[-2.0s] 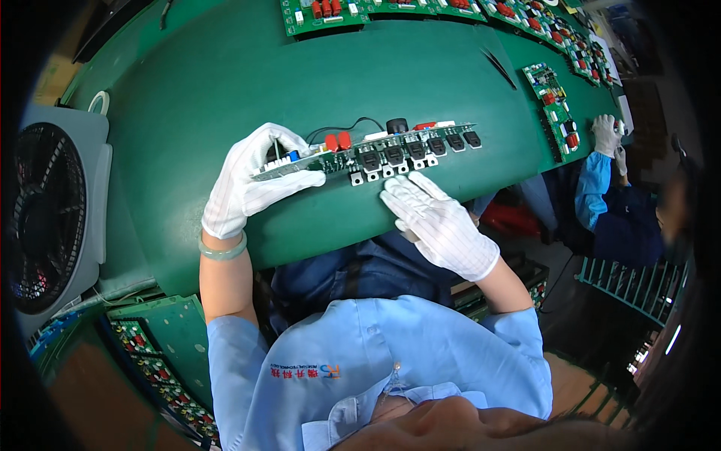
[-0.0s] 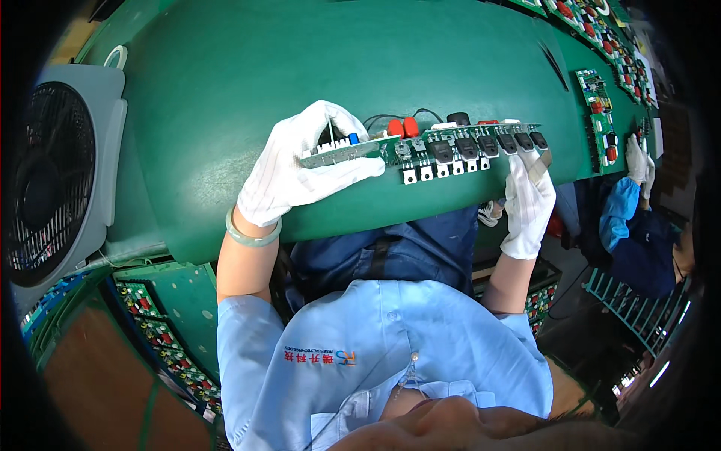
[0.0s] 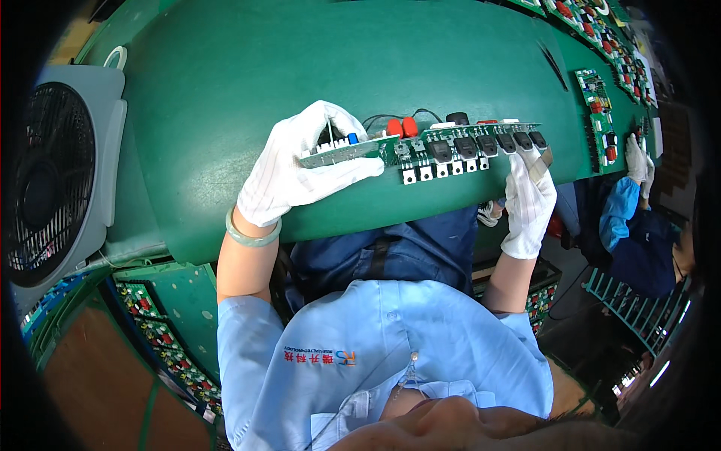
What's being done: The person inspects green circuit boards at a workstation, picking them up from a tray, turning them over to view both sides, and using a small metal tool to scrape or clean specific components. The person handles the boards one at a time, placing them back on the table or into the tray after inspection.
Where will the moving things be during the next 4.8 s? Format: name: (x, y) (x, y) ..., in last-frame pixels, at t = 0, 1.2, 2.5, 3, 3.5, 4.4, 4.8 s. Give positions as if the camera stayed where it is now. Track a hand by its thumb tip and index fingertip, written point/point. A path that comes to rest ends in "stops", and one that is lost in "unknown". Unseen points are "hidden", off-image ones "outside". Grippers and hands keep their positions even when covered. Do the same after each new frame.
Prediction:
green circuit board with red capacitors: (428, 147) (445, 179) (448, 182) (438, 177) stops
small metal scraper blade: (540, 167) (450, 209) (450, 209) (463, 219) (459, 217) (462, 224) (463, 222)
left hand: (367, 173)/(347, 139) (401, 233)/(376, 225) (404, 234)/(379, 227) (400, 232)/(371, 223) stops
right hand: (514, 158)/(518, 140) (452, 221)/(459, 212) (450, 225)/(456, 211) (464, 228)/(472, 221) (457, 226)/(466, 218) stops

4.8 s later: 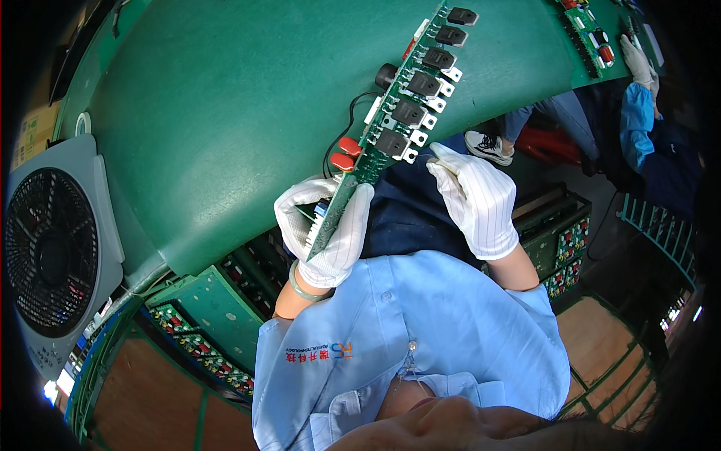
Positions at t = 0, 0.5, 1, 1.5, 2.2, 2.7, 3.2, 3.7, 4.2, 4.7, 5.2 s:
green circuit board with red capacitors: (390, 122) (390, 122) (393, 121) (397, 119) (399, 120) (400, 123) (382, 111) (240, 21) (227, 23) (281, 50) (285, 64)
small metal scraper blade: (442, 165) (441, 166) (452, 180) (444, 159) (445, 159) (428, 205) (420, 237) (454, 188) (491, 129) (522, 71) (458, 23)
left hand: (367, 194)/(319, 193) (367, 194)/(320, 193) (366, 195)/(320, 193) (371, 196)/(324, 192) (372, 199)/(324, 192) (368, 198)/(323, 194) (340, 179)/(291, 167) (162, 82)/(172, 56) (147, 97)/(166, 64) (201, 81)/(207, 58) (160, 82)/(211, 55)
right hand: (436, 172)/(441, 158) (436, 175)/(442, 166) (439, 185)/(454, 184) (448, 169)/(448, 148) (434, 167)/(445, 144) (420, 206)/(408, 153) (421, 226)/(397, 198) (353, 172)/(322, 141) (488, 103)/(487, 70) (512, 43)/(494, 22) (413, 36)/(390, 22)

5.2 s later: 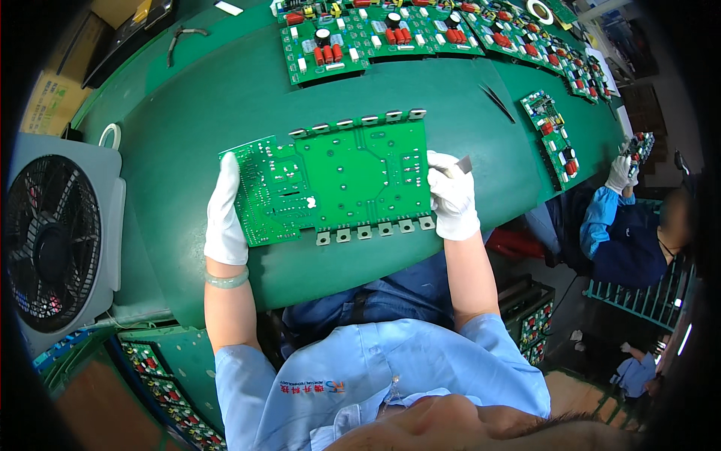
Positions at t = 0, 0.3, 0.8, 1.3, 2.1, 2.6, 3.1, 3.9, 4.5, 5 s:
green circuit board with red capacitors: (332, 180) (329, 188) (326, 197) (335, 183) (339, 183) (344, 186) (344, 186) (338, 180) (334, 172) (334, 179)
small metal scraper blade: (460, 168) (461, 175) (462, 178) (471, 161) (474, 156) (474, 154) (473, 156) stops
left hand: (224, 154)/(270, 146) (181, 167)/(247, 150) (164, 184)/(242, 169) (199, 154)/(278, 141) (205, 155)/(283, 144) (211, 162)/(281, 155) (212, 166)/(275, 158) (208, 164)/(271, 151) (222, 156)/(271, 143) (225, 176)/(259, 147)
right hand: (427, 176)/(411, 158) (423, 185)/(414, 167) (424, 191)/(419, 178) (436, 164)/(425, 146) (439, 155)/(427, 141) (440, 157)/(429, 145) (438, 161)/(427, 145) (435, 163)/(426, 150) (437, 158)/(424, 144) (428, 161)/(421, 149)

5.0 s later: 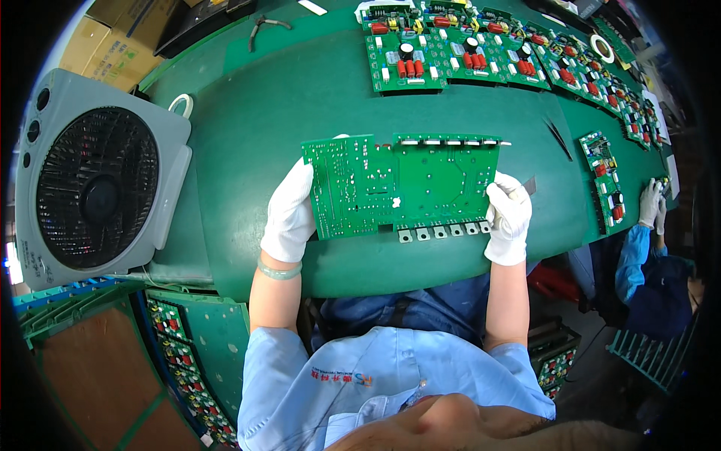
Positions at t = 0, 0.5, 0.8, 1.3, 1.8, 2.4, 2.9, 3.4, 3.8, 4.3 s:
green circuit board with red capacitors: (403, 186) (407, 191) (409, 190) (407, 195) (396, 194) (291, 208) (215, 193) (203, 211) (203, 212) (236, 216)
green circuit board with red capacitors: (604, 180) (604, 180) (604, 180) (604, 180) (604, 180) (604, 180) (604, 180) (593, 164) (486, 182) (307, 213)
small metal scraper blade: (527, 188) (525, 195) (523, 194) (528, 197) (502, 178) (492, 195) (530, 205) (541, 186) (553, 165) (349, 218)
left hand: (303, 163)/(337, 144) (308, 195)/(336, 148) (309, 191)/(335, 145) (329, 198)/(348, 173) (335, 198)/(322, 166) (340, 270)/(316, 221) (236, 231)/(218, 221) (249, 219)/(225, 207) (220, 184)/(207, 174) (246, 189)/(249, 180)
right hand: (490, 185)/(485, 173) (488, 190)/(489, 177) (487, 191)/(487, 177) (493, 205)/(486, 209) (475, 187)/(460, 170) (477, 175)/(466, 158) (516, 205)/(508, 186) (605, 169)/(603, 175) (523, 167)/(506, 159) (309, 196)/(293, 185)

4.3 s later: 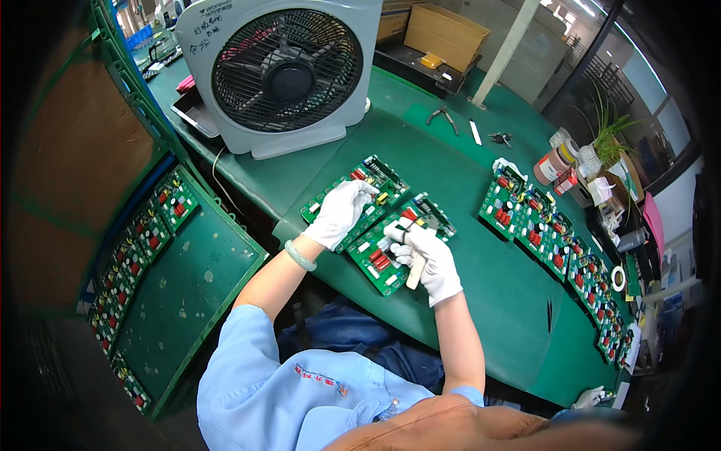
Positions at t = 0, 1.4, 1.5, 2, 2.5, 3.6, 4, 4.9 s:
green circuit board with red capacitors: (355, 201) (133, 308) (130, 332) (138, 360) (141, 361) (141, 361) (141, 361) hidden
green circuit board with red capacitors: (400, 242) (193, 319) (176, 326) (159, 336) (160, 334) (153, 333) (152, 333) hidden
left hand: (364, 194)/(372, 192) (179, 290)/(173, 296) (160, 313)/(156, 318) (148, 336)/(145, 341) (151, 330)/(138, 339) (179, 331)/(160, 328) (176, 328)/(157, 325) (433, 199)/(427, 190)
right hand: (414, 234)/(400, 221) (485, 218)/(461, 229) (488, 214)/(463, 229) (494, 209)/(477, 215) (493, 210)/(480, 215) (511, 210)/(474, 210) (509, 207)/(476, 206) (513, 282)/(513, 270)

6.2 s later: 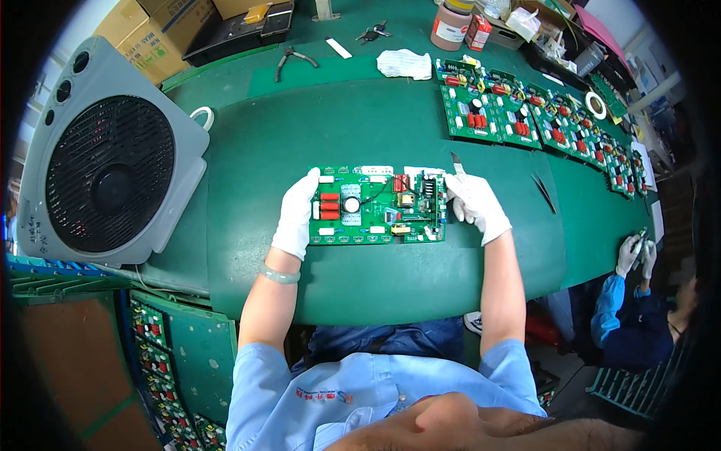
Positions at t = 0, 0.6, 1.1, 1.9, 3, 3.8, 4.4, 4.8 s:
small metal scraper blade: (457, 166) (477, 171) (478, 175) (477, 172) (471, 169) (466, 181) (467, 184) (461, 180)
left hand: (316, 171)/(330, 177) (308, 176)/(319, 176) (304, 181)/(312, 176) (302, 186)/(310, 178) (311, 178)/(321, 178) (310, 182)/(320, 182) (314, 174)/(320, 188) (308, 172)/(308, 188)

